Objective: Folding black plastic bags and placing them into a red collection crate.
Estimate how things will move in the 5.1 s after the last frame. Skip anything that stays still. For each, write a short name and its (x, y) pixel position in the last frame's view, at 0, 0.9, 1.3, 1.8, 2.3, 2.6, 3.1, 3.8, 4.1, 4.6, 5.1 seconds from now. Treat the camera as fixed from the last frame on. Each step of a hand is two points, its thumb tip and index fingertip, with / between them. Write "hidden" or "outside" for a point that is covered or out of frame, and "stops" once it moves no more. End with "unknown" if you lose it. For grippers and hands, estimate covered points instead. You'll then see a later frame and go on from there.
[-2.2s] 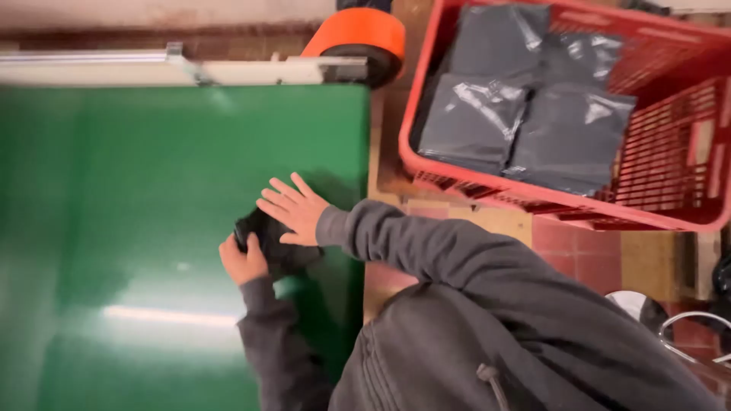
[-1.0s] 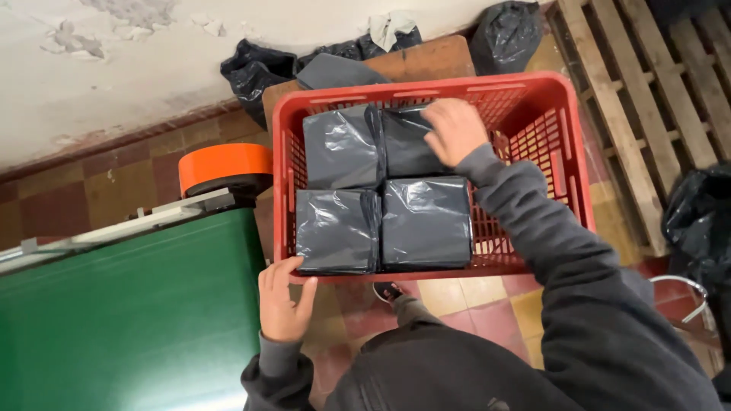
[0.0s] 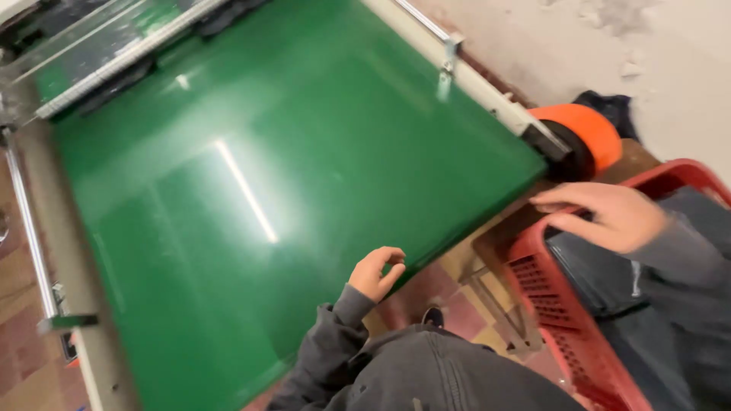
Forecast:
black plastic bag: hidden (283, 125) (283, 125) (365, 210) (351, 188) (346, 185) (349, 182) (362, 204) (363, 221) stops
left hand: (401, 268)/(402, 257) (351, 335)/(340, 300) (385, 310)/(376, 258) (367, 289)/(382, 271) (303, 194)/(300, 205) (319, 252)/(312, 256) (367, 210)/(352, 190) (287, 186)/(334, 189) (300, 217)/(317, 220) (332, 219)/(314, 201) (339, 277)/(318, 241)
right hand: (557, 224)/(541, 201) (446, 265)/(438, 265) (462, 250)/(455, 247) (477, 265)/(475, 238) (386, 161)/(395, 152) (420, 211)/(424, 191) (384, 160)/(379, 130) (378, 149)/(372, 143) (416, 211)/(404, 207) (378, 217)/(372, 196) (395, 211)/(402, 176)

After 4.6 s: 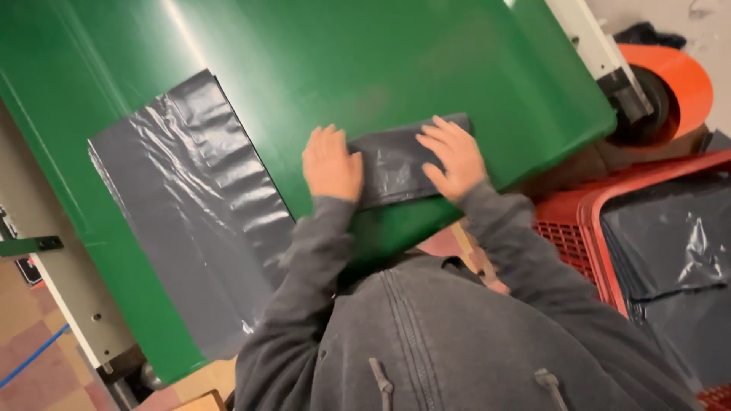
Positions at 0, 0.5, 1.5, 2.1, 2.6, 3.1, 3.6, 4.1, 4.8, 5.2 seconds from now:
black plastic bag: (395, 163) (390, 166) (420, 160) (408, 156) (418, 151) stops
black plastic bag: (192, 211) (192, 211) (192, 211) (192, 211) (192, 211) (229, 264) (229, 196) (241, 201) (239, 200) (239, 237)
left hand: (358, 156)/(341, 132) (360, 223)/(340, 180) (389, 148)/(373, 158) (363, 200)/(353, 187) (228, 346)/(226, 348) (214, 398)/(219, 406) (126, 253)/(118, 247) (163, 224)/(157, 222) (177, 219)/(174, 213) (139, 254)/(166, 243)
right hand: (424, 166)/(418, 138) (431, 154)/(451, 113) (449, 176)/(450, 170) (380, 181)/(373, 143) (368, 279)/(363, 268) (338, 319)/(337, 306) (245, 160)/(232, 160) (235, 142)/(222, 113) (228, 142)/(229, 130) (268, 233)/(258, 239)

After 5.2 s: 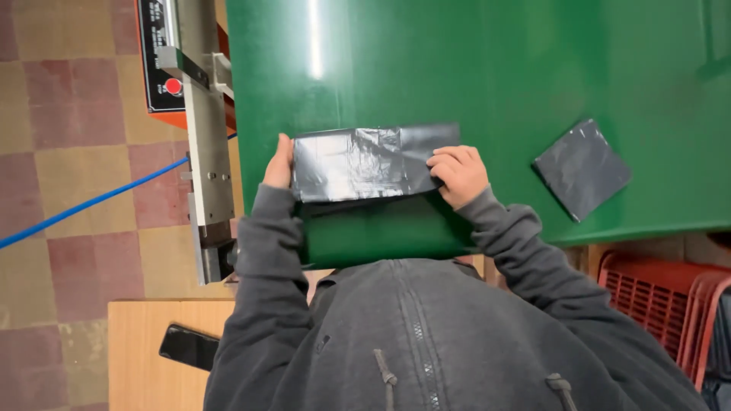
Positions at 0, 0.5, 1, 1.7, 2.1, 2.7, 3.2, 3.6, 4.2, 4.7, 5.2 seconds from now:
black plastic bag: (581, 170) (581, 170) (581, 170) (581, 170) (576, 167) (595, 194) outside (729, 387) hidden hidden hidden
black plastic bag: (372, 164) (379, 165) (436, 180) (559, 197) (595, 167) (601, 190) outside outside outside hidden hidden
left hand: (284, 134)/(302, 136) (345, 199)/(341, 199) (386, 138)/(396, 177) (531, 179)/(512, 168) (584, 137)/(557, 130) (606, 179)/(618, 164) outside (703, 293)/(730, 282) (653, 281)/(673, 266) (575, 263)/(579, 252) (421, 271)/(420, 260)
right hand: (441, 174)/(434, 175) (430, 167)/(429, 166) (431, 217)/(425, 217) (541, 209)/(549, 211) (599, 183)/(603, 190) (618, 184)/(669, 152) outside outside outside outside (589, 219)/(596, 219)

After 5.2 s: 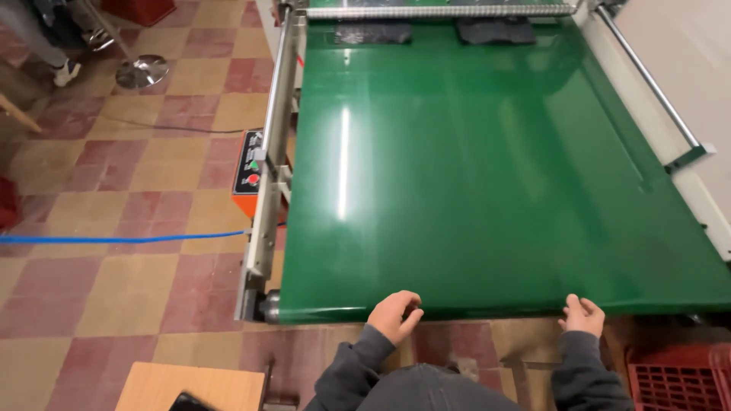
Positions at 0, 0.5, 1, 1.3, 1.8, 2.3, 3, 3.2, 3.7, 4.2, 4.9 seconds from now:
black plastic bag: (496, 31) (496, 31) (496, 31) (496, 31) (648, 173) (655, 147) (593, 167) (564, 169) (569, 154) (577, 168) (566, 186)
left hand: (418, 313)/(416, 304) (399, 309)/(398, 298) (424, 284)/(419, 266) (472, 327)/(475, 292) (530, 311)/(543, 273) (550, 303)/(543, 270) (492, 154)/(494, 157) (472, 169)/(468, 174) (518, 166)/(511, 151) (457, 175)/(483, 185) (522, 234)/(507, 202)
right hand: (575, 296)/(584, 300) (587, 293)/(582, 304) (589, 303)/(584, 312) (578, 321)/(578, 325) (621, 272)/(656, 274) (612, 252)/(621, 254) (599, 179)/(604, 178) (566, 161)/(571, 166) (546, 170)/(550, 159) (592, 208)/(593, 198) (540, 210)/(560, 181)

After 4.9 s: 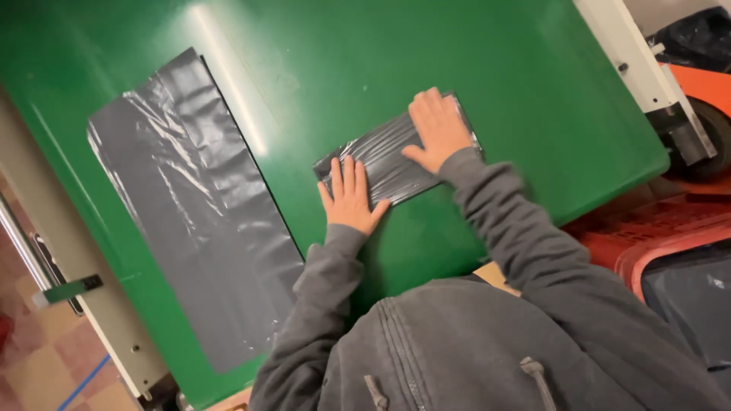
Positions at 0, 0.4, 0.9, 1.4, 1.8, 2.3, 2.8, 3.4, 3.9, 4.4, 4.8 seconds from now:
black plastic bag: (395, 154) (395, 158) (427, 161) (428, 154) stops
black plastic bag: (194, 205) (194, 205) (194, 205) (194, 205) (244, 261) (243, 273) (234, 274) (238, 264) (267, 230) (269, 207) (259, 220)
left hand: (389, 202)/(359, 165) (372, 219)/(366, 219) (393, 159)/(383, 169) (352, 220)/(328, 198) (283, 337)/(247, 303) (291, 361)/(261, 337) (256, 364)/(257, 360) (245, 358)/(241, 353) (179, 279)/(184, 285) (178, 230)/(178, 233) (147, 244)/(209, 218)
right hand: (404, 152)/(411, 100) (381, 230)/(365, 190) (460, 169)/(450, 167) (422, 230)/(422, 211) (315, 339)/(288, 293) (311, 346)/(296, 322) (297, 345)/(305, 331) (298, 319)/(296, 309) (293, 212)/(292, 199) (257, 154)/(243, 127) (230, 180)/(222, 176)

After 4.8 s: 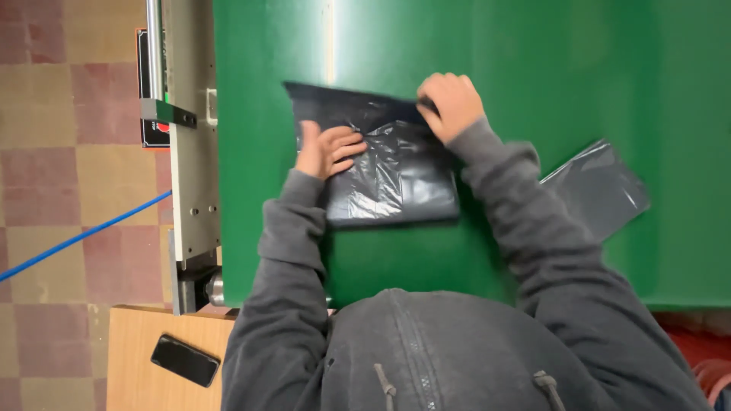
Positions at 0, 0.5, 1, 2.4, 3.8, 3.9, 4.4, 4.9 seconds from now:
black plastic bag: (597, 190) (597, 190) (597, 190) (577, 187) outside outside hidden hidden
black plastic bag: (380, 158) (375, 190) (402, 218) (564, 178) outside outside outside hidden
left hand: (300, 121)/(352, 129) (331, 232)/(313, 199) (378, 200)/(380, 223) (578, 161)/(557, 156) outside outside outside (570, 334)/(575, 326)
right hand: (422, 108)/(423, 100) (437, 212)/(427, 203) (393, 266)/(380, 261) (593, 208)/(602, 214) outside outside outside outside

